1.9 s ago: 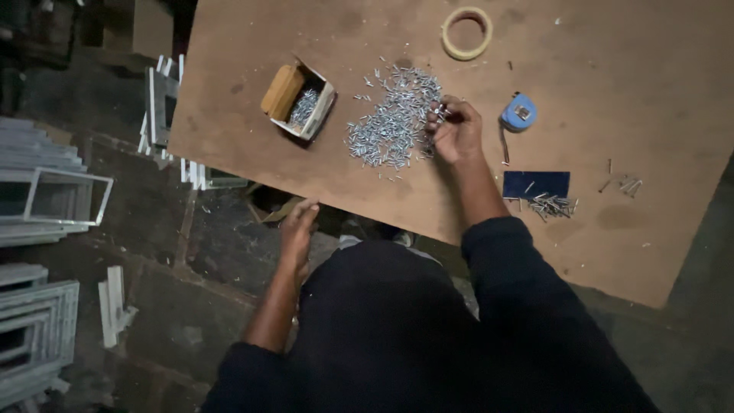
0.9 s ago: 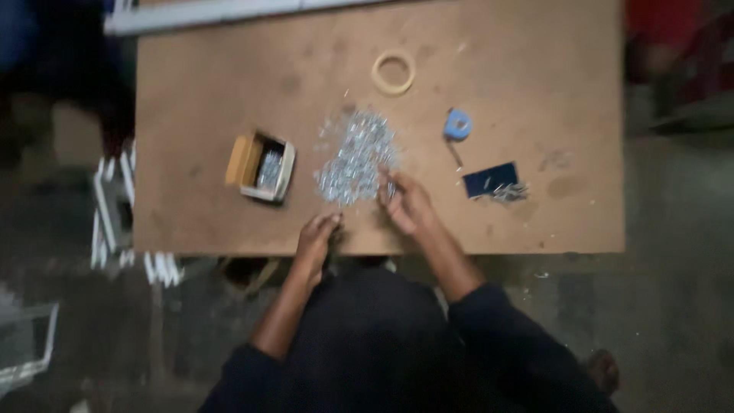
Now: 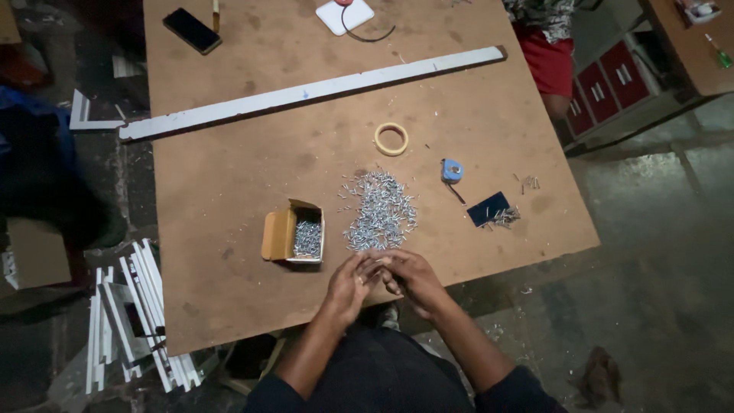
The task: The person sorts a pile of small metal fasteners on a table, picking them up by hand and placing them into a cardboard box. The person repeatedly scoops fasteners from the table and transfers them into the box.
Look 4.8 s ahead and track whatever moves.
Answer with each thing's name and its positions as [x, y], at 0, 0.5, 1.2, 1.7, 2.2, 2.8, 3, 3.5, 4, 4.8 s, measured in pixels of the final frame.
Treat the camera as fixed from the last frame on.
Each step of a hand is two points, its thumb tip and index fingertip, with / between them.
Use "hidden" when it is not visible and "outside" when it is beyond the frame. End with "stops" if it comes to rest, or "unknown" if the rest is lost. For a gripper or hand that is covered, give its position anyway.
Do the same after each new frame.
handful of small silver screws: [383, 265] [407, 269] [395, 264] [391, 261] [409, 277] [407, 279] [410, 279] [410, 278] [414, 280] [420, 283]
handful of small silver screws: hidden hidden hidden hidden [379, 265] [379, 272] hidden hidden hidden [354, 269]
left hand: [356, 254]/[371, 253] [332, 236]/[349, 233] [371, 241]/[386, 241] [373, 240]/[390, 241] [375, 251]/[387, 250] [376, 259]/[387, 254] [372, 260]/[383, 253] [377, 259]/[383, 252] [361, 250]/[372, 256] [345, 253]/[366, 247]
right hand: [387, 261]/[374, 259] [408, 252]/[393, 253] [396, 247]/[391, 253] [391, 250]/[382, 251] [409, 254]/[404, 271] [400, 260]/[396, 263] [411, 263]/[402, 259] [411, 258]/[400, 258] [420, 249]/[412, 274] [420, 269]/[414, 265]

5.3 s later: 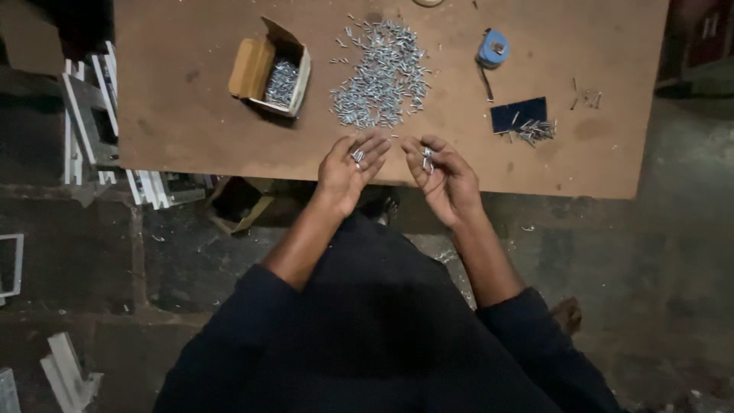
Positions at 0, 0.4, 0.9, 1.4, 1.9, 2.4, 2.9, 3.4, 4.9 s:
handful of small silver screws: [428, 161] [446, 173] hidden hidden hidden [463, 159] [453, 171] [446, 181] hidden
handful of small silver screws: [358, 157] [384, 177] [404, 173] [415, 161] [400, 173] [404, 160] [402, 166] [377, 167] [307, 121]
left hand: [350, 136]/[375, 133] [375, 157]/[399, 155] [395, 152]/[416, 150] [407, 139]/[429, 140] [393, 156]/[412, 157] [396, 143]/[415, 144] [395, 151]/[411, 153] [375, 152]/[387, 148] [306, 102]/[313, 99]
right hand: [437, 156]/[426, 142] [451, 158]/[439, 148] [444, 152]/[431, 157] [439, 143]/[445, 160] [466, 151]/[463, 172] [469, 139]/[458, 142] [468, 150]/[456, 141] [447, 168]/[442, 165] [384, 175]/[379, 173]

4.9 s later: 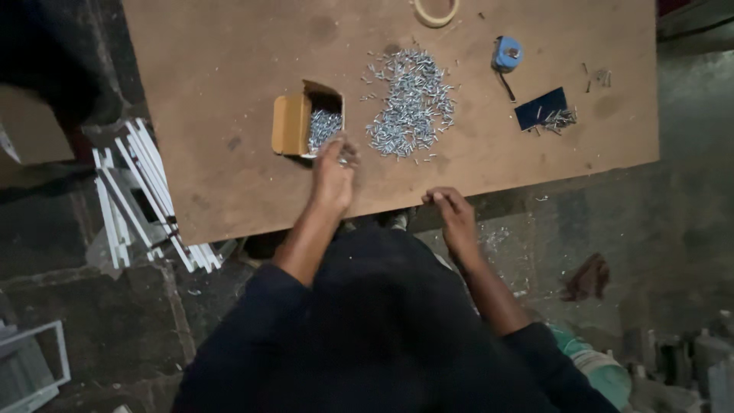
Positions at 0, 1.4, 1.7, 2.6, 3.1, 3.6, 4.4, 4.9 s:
handful of small silver screws: [344, 158] [317, 114] hidden hidden hidden hidden hidden hidden
left hand: [340, 141]/[345, 137] [319, 111]/[316, 94] [340, 150]/[324, 124] [395, 169]/[381, 136] [399, 167]/[383, 132] [398, 163]/[382, 127] [398, 163]/[384, 130] [387, 157]/[385, 142]
right hand: [437, 195]/[429, 194] [516, 225]/[506, 223] [494, 201]/[486, 200] [429, 161]/[438, 128] [428, 159]/[440, 127] [430, 156]/[445, 123] [429, 156]/[446, 120] [438, 151]/[436, 135]

